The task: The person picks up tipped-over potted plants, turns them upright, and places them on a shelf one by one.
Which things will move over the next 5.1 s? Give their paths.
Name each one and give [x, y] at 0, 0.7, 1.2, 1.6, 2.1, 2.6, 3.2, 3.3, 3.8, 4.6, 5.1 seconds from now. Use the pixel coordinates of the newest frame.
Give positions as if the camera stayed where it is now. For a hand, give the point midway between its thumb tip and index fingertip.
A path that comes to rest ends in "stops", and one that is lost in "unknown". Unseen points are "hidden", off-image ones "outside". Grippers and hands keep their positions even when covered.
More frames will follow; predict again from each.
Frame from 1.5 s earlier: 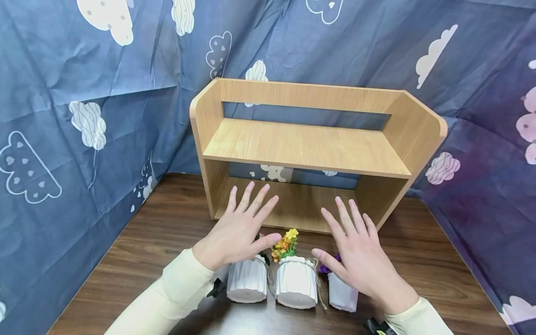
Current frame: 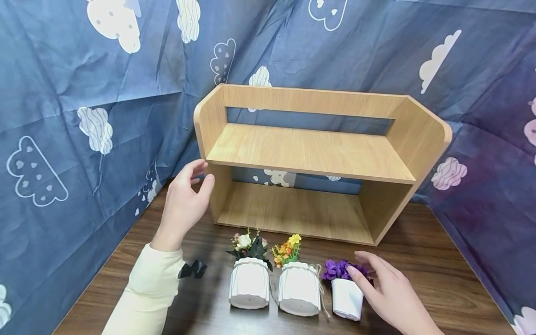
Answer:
small white pot with purple flowers: [347, 289] [347, 289] [347, 289] [347, 289] [346, 288] [344, 288] [344, 287] [344, 287] [347, 285] [352, 280] [355, 281]
left hand: [216, 168] [209, 154] [216, 149] [218, 145] stops
right hand: [360, 261] [374, 273] [381, 282] [377, 285] [369, 287] [359, 297] [359, 296] [359, 296] [363, 292] [368, 287] [367, 289]

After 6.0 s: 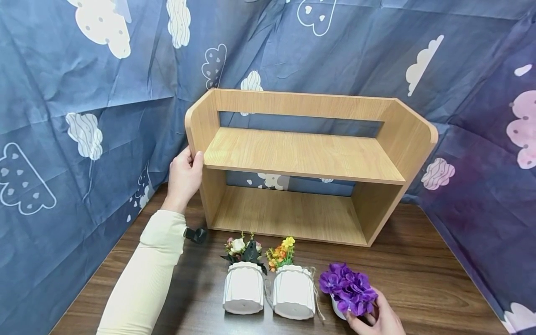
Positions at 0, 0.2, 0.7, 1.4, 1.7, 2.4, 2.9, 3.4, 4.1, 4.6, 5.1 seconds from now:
small white pot with purple flowers: [348, 291] [349, 294] [352, 298] [352, 298] [352, 298] [354, 289] [357, 272] [361, 248] [368, 216] [377, 193] [377, 177]
right hand: [362, 301] [362, 303] [360, 305] [360, 304] [360, 303] [363, 297] [365, 280] [369, 256] [377, 226] [387, 200] [387, 185]

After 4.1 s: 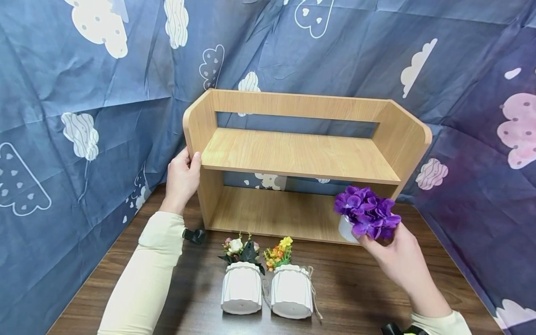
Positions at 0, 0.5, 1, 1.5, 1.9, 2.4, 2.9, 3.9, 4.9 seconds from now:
small white pot with purple flowers: [364, 215] [374, 192] [373, 177] [376, 165] [372, 159] [367, 153] [363, 149] stops
right hand: [373, 225] [383, 199] [383, 185] [385, 168] [382, 163] [377, 158] [373, 154] [373, 152] [387, 163]

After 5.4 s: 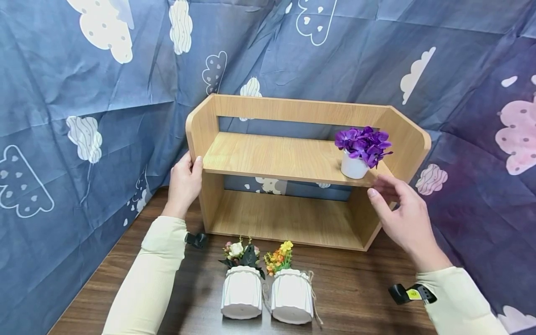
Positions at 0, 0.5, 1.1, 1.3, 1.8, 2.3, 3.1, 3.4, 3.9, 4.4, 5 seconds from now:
right hand: [382, 184] [374, 203] [366, 216] [364, 220] [353, 231] [339, 243] [321, 264] [317, 269] [313, 274] [310, 278] [306, 281]

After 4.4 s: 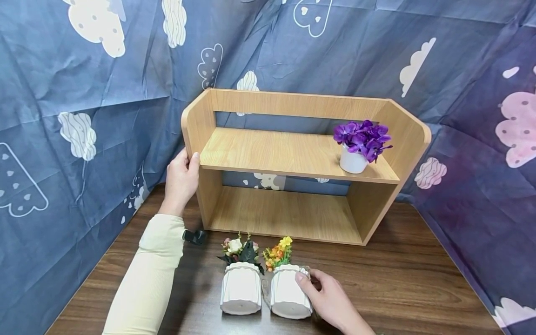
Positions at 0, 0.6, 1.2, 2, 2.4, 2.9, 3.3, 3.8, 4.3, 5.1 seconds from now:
white ribbed pot with yellow and orange flowers: [290, 281] [290, 282] [291, 280] [294, 272] [294, 270] [292, 273] [290, 275] stops
right hand: [309, 273] [305, 277] [309, 276] [312, 268] [311, 270] [309, 274] [307, 278] [308, 284] [308, 287] [305, 279]

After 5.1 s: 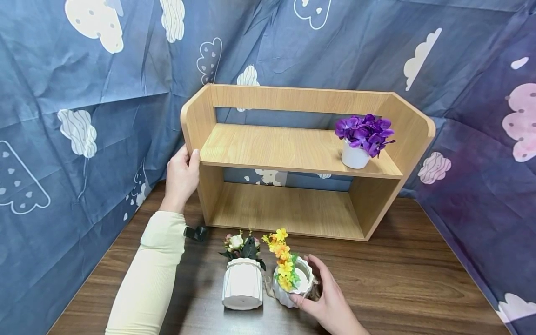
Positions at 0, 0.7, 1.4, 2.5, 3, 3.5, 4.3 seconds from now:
white ribbed pot with yellow and orange flowers: [291, 275] [290, 275] [292, 277] [297, 256] [299, 245] [301, 234] [307, 206]
right hand: [307, 275] [303, 277] [304, 279] [309, 260] [312, 249] [315, 238] [323, 208]

